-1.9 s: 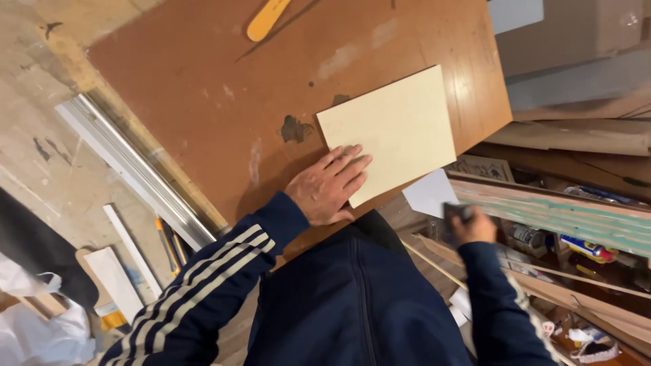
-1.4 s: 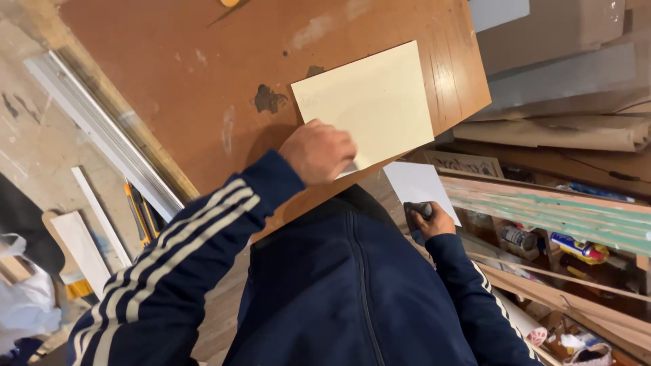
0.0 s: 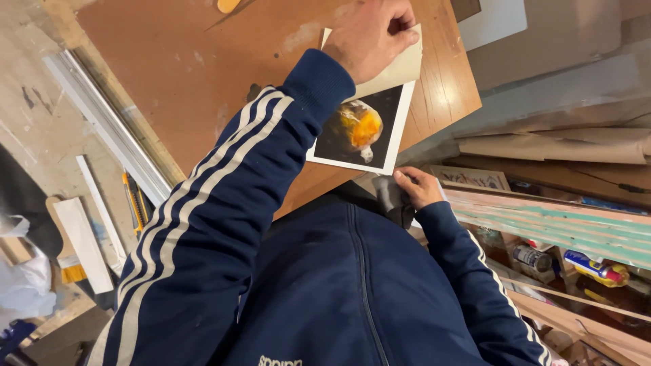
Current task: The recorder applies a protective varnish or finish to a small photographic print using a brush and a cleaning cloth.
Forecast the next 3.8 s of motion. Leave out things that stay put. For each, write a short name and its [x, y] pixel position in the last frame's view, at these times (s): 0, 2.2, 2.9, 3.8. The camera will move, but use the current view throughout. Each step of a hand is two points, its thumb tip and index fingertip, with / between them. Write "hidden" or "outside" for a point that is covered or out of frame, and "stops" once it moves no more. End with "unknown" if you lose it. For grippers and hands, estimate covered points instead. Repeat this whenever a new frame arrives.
cream paper sheet: [384, 69] [372, 68] [366, 101] [369, 101]
photo print with white border: [361, 127] [359, 147] hidden hidden
grey cleaning cloth: [393, 199] [383, 199] [391, 213] [374, 221]
left hand: [418, 33]/[407, 30] [385, 34]/outside [386, 170]/[386, 162] [379, 169]/[375, 167]
right hand: [397, 175]/[394, 175] [396, 184]/[393, 183] [392, 192]/[387, 187] [372, 209]/[367, 204]

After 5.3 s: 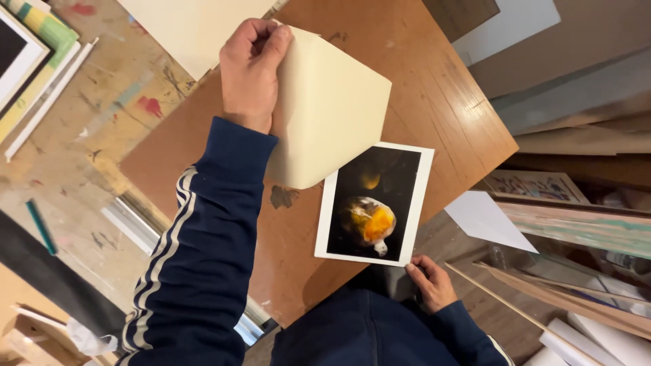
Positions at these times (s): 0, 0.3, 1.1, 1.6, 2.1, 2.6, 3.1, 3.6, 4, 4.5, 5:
cream paper sheet: [325, 107] [298, 101] [220, 119] [236, 172] stops
photo print with white border: [373, 203] [376, 207] [389, 201] [416, 195] [433, 189] [439, 190] [436, 175] [429, 145] [419, 138] [397, 138] [352, 182]
grey cleaning cloth: [399, 283] [403, 287] [424, 283] [452, 279] [458, 275] [457, 274] [462, 264] [462, 275] [417, 282] [420, 277] [449, 288]
left hand: [285, 31]/[285, 36] [240, 29]/[241, 35] [114, 100]/[122, 108] [282, 186]/[276, 165] [369, 173]/[383, 157] [389, 166]/[397, 149] [379, 150]/[387, 140] [357, 152]/[369, 143] [342, 162]/[351, 149] [269, 170]/[309, 158] [234, 209]/[256, 181]
right hand: [410, 267]/[407, 267] [415, 272]/[410, 270] [447, 265]/[442, 261] [480, 253]/[474, 244] [489, 251]/[480, 242] [486, 249]/[477, 239] [497, 240]/[486, 227] [493, 232]/[479, 213] [423, 252]/[416, 228] [433, 241]/[420, 227] [453, 259]/[432, 252]

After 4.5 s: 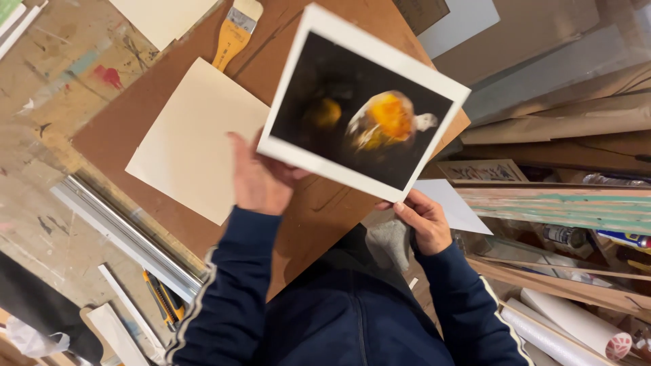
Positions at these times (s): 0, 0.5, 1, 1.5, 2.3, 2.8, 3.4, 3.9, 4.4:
photo print with white border: [362, 105] [321, 143] [363, 126] [381, 117] outside [128, 300] [230, 149] [282, 143] [310, 144]
grey cleaning cloth: [389, 244] [414, 246] [481, 215] [501, 195] [170, 151] [46, 169] stops
wide white-bristle brush with orange handle: [235, 34] [235, 34] [235, 34] [235, 34] [235, 34] [250, 40] [411, 116] outside [473, 80]
left hand: [238, 134]/[279, 123] [203, 171]/[225, 147] [223, 195]/[245, 150] [279, 187]/[276, 149] outside outside [164, 224]/[168, 193] [220, 209]/[220, 181] [253, 205]/[250, 180]
right hand: [398, 204]/[386, 193] [416, 212]/[398, 209] [491, 175]/[471, 178] [507, 154]/[484, 157] [178, 119]/[163, 129] [284, 53]/[268, 30] [421, 119]/[414, 106] outside [489, 73]/[479, 66]

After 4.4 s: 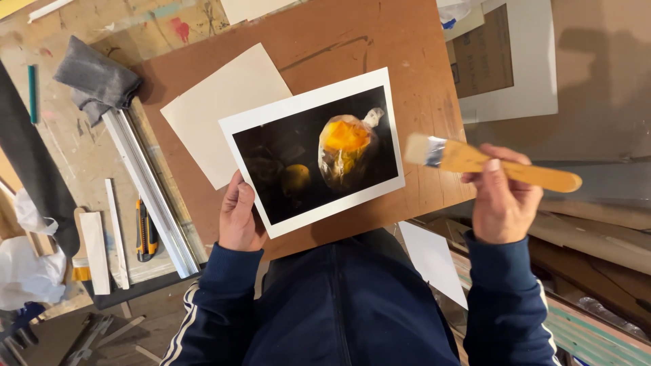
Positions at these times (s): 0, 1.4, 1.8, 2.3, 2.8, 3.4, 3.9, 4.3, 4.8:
photo print with white border: [317, 154] [349, 159] [340, 145] [327, 142] [330, 152] [326, 155] [334, 170] stops
wide white-bristle brush with orange handle: [478, 161] [391, 165] [342, 262] [580, 163] [457, 169] [533, 168] [534, 206] [535, 202] [369, 167]
left hand: [244, 184]/[252, 162] [280, 180]/[292, 159] [268, 173]/[278, 151] [254, 179]/[263, 156] [259, 187]/[270, 161] [255, 167]/[267, 148] [319, 126]/[323, 116] unknown
right hand: [496, 161]/[491, 150] [402, 177]/[386, 173] [346, 274]/[336, 267] [617, 187]/[610, 176] [480, 169]/[482, 164] [566, 169]/[558, 164] [560, 210]/[553, 204] [567, 207]/[557, 204] [380, 151]/[376, 144]

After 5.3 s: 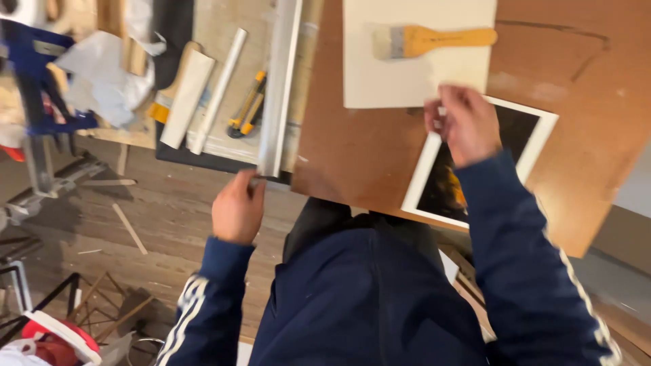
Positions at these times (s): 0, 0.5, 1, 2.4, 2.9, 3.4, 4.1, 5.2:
yellow-bristle brush with pale wooden handle: [171, 89] [171, 89] [171, 89] [298, 128] [439, 230] [517, 237] [540, 227] [571, 221]
left hand: [265, 183]/[259, 175] [231, 115]/[223, 97] [232, 136]/[211, 109] [270, 137]/[277, 121] [403, 232]/[396, 228] [362, 157]/[362, 141] [394, 207]/[409, 187] [397, 198]/[412, 172]
right hand: [451, 90]/[443, 89] [380, 185]/[376, 178] [348, 193]/[347, 184] [340, 188]/[339, 159] [429, 233]/[426, 224] [500, 235]/[499, 224] [532, 218]/[515, 211] [564, 215]/[563, 213]

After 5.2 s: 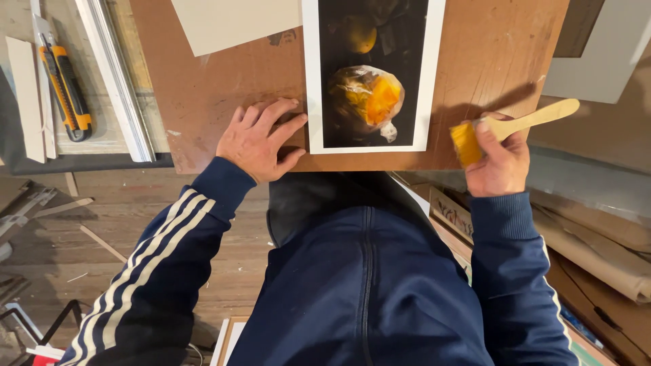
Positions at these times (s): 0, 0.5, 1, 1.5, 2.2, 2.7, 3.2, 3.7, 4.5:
yellow-bristle brush with pale wooden handle: [503, 128] [365, 214] [399, 192] [433, 156] [425, 161] [417, 152] [415, 150] [415, 148] [405, 155]
left hand: [297, 151]/[301, 116] [353, 221]/[369, 187] [299, 193]/[302, 197] [293, 157]/[304, 126] [293, 158]/[303, 132] stops
right hand: [492, 123]/[492, 120] [350, 220]/[349, 206] [365, 184]/[373, 174] [408, 152]/[413, 143] [401, 165]/[405, 155] [402, 153]/[407, 144] [398, 152]/[403, 142] [396, 150]/[401, 140] [390, 153]/[397, 143]

